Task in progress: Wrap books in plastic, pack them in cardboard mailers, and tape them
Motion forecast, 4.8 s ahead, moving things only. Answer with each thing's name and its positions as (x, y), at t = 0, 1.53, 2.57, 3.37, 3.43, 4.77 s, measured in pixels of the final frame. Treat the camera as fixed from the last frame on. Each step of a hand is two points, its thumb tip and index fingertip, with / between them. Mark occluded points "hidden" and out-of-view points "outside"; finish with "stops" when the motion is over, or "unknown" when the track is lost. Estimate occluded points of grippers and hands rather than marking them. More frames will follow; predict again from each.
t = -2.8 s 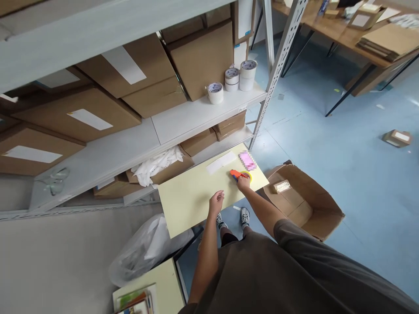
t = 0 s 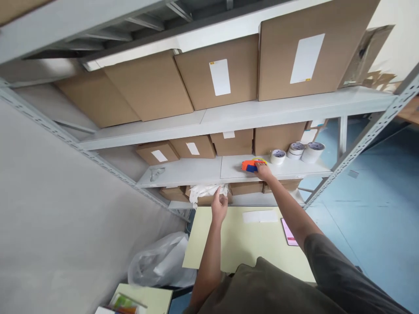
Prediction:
small tan book with colorful cover graphic: hidden outside outside (158, 278) (171, 267) (212, 212)
left hand: (226, 196)/(220, 186) outside/(146, 312) unknown
right hand: (254, 171)/(254, 164) (174, 284)/(165, 273) outside (184, 266)/(187, 255) (194, 258)/(197, 247) (231, 217)/(234, 206)

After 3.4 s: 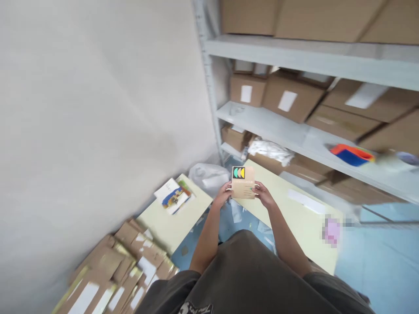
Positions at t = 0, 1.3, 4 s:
small tan book with colorful cover graphic: (243, 182) (299, 169) (249, 163)
left hand: (234, 192)/(234, 182) (287, 170)/(290, 160) (252, 167)/(252, 162)
right hand: (252, 189)/(252, 183) (304, 181)/(308, 175) (260, 173)/(263, 170)

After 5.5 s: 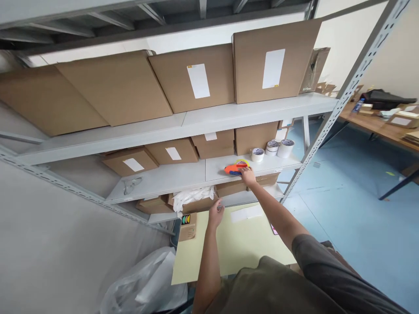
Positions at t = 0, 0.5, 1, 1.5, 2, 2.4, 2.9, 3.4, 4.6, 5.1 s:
orange and blue tape dispenser: (236, 169) (245, 210) (260, 234) (262, 238) (265, 242) stops
translucent white plastic wrap: hidden hidden hidden hidden hidden hidden hidden hidden (185, 245) (218, 243)
left hand: (224, 205)/(223, 198) (219, 217)/(220, 210) (224, 235)/(226, 228) (230, 242)/(231, 234) (206, 265)/(204, 255) (169, 293)/(166, 283) (132, 308)/(128, 302) (155, 299)/(156, 292) (180, 261)/(178, 249) (215, 244)/(218, 244)
right hand: (240, 175)/(237, 171) (250, 217)/(248, 215) (266, 244)/(262, 240) (265, 242)/(263, 234) (227, 237)/(227, 227) (192, 261)/(189, 249) (165, 277)/(166, 264) (169, 282)/(167, 275) (183, 259)/(189, 248) (217, 246)/(225, 245)

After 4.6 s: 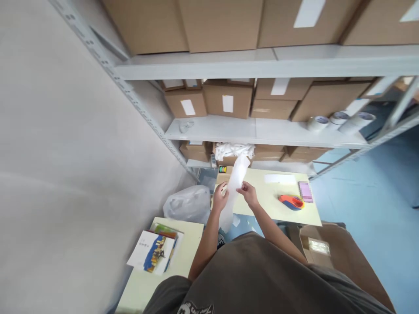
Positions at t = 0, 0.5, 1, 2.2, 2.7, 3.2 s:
translucent white plastic wrap: (236, 181) (270, 187) (257, 177) (238, 176) (243, 191) (246, 197)
left hand: (230, 191)/(228, 183) (264, 187)/(262, 189) (245, 174)/(244, 175) (236, 177)/(238, 176) (237, 187)/(240, 189) (235, 202)/(234, 204)
right hand: (236, 190)/(238, 185) (268, 188)/(271, 190) (278, 181)/(281, 179) (258, 199)/(262, 188) (275, 197)/(274, 199) (279, 200)/(280, 194)

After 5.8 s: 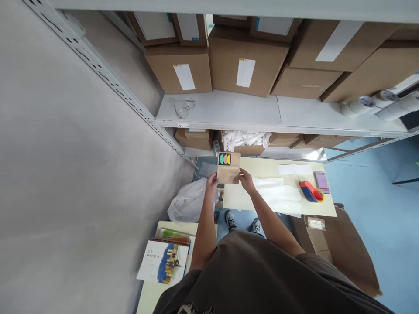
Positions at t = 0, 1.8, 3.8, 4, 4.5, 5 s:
small tan book with colorful cover graphic: (228, 167) (235, 186) (252, 186) (251, 187) (253, 184) (273, 188)
translucent white plastic wrap: (262, 192) (262, 192) (265, 189) (264, 190) (264, 187) (273, 188)
left hand: (219, 178)/(219, 172) (229, 193)/(227, 189) (253, 195)/(249, 187) (246, 193)/(244, 189) (249, 193)/(244, 186) (277, 198)/(270, 192)
right hand: (238, 175)/(237, 169) (240, 200)/(236, 190) (257, 198)/(256, 191) (257, 198)/(255, 191) (257, 194)/(255, 188) (286, 189)/(280, 187)

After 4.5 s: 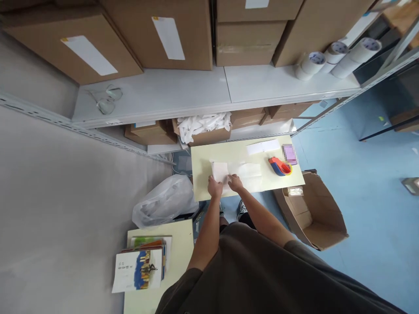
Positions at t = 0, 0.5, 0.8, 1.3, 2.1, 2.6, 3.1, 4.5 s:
small tan book with colorful cover graphic: (220, 174) (237, 173) (238, 174) (233, 173) (205, 162) (200, 161) (205, 158) (205, 158)
translucent white plastic wrap: (232, 174) (239, 173) (238, 174) (234, 173) (205, 162) (200, 161) (205, 158) (205, 158)
left hand: (219, 182)/(214, 176) (247, 182)/(241, 177) (243, 183)/(242, 178) (227, 182)/(224, 174) (203, 171)/(203, 165) (195, 169)/(193, 161) (179, 200)/(166, 194) outside
right hand: (229, 182)/(227, 176) (255, 171)/(250, 169) (248, 178)/(246, 174) (244, 177)/(245, 172) (209, 164)/(209, 160) (209, 161)/(211, 155) (197, 178)/(193, 166) outside

